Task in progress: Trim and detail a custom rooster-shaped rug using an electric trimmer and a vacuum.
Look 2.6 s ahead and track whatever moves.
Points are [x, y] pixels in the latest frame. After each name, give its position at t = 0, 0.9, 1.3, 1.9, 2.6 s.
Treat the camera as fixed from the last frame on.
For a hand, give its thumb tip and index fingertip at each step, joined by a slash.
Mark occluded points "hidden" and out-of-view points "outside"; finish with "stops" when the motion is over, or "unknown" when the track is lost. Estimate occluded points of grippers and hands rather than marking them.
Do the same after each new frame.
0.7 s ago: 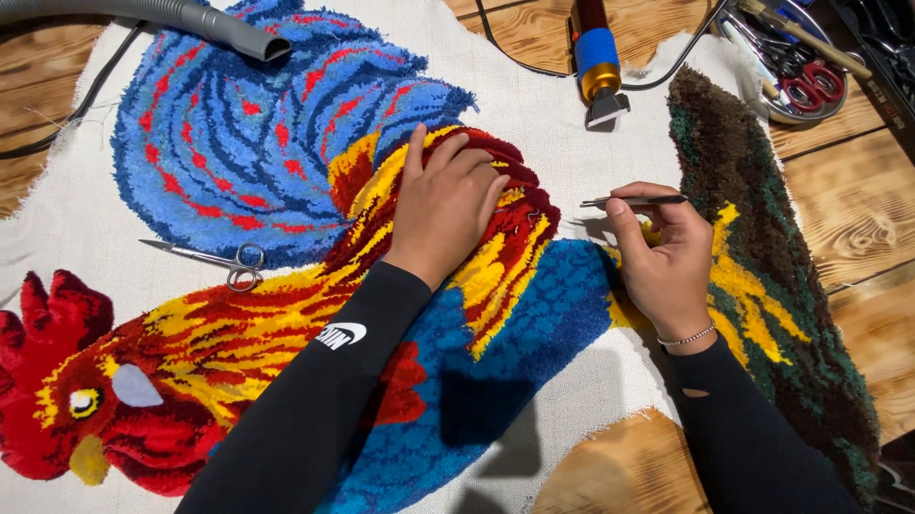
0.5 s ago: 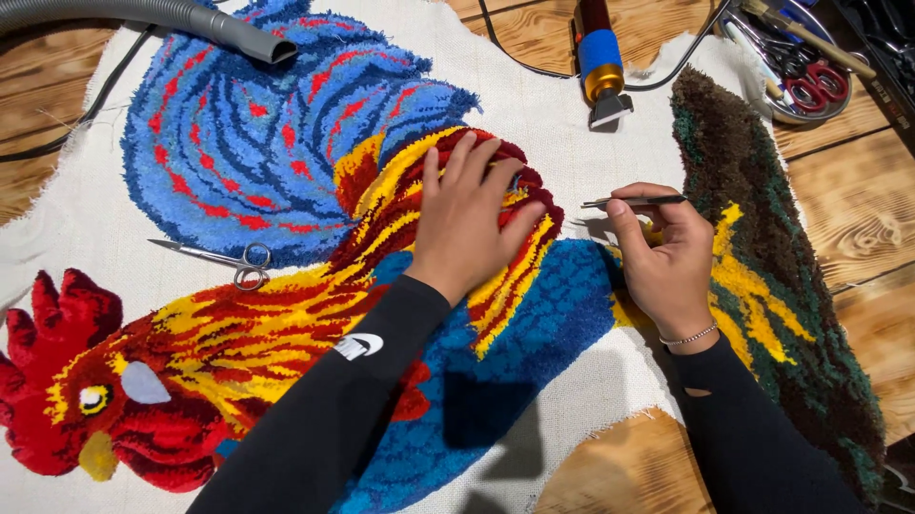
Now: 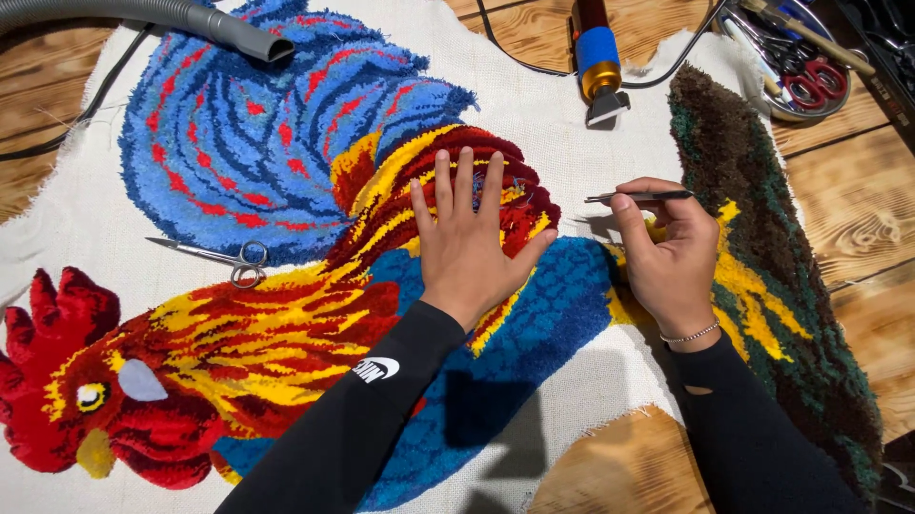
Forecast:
metal tweezers: [639, 197] [640, 194] [634, 199] [592, 222] [583, 219]
left hand: [543, 226]/[492, 154] [581, 315]/[554, 231] [555, 229]/[512, 155] [546, 219]/[505, 148] [540, 214]/[505, 146]
right hand: [617, 199]/[620, 190] [620, 197]/[623, 187] [615, 201]/[618, 191] [573, 233]/[577, 221] [568, 231]/[569, 219]

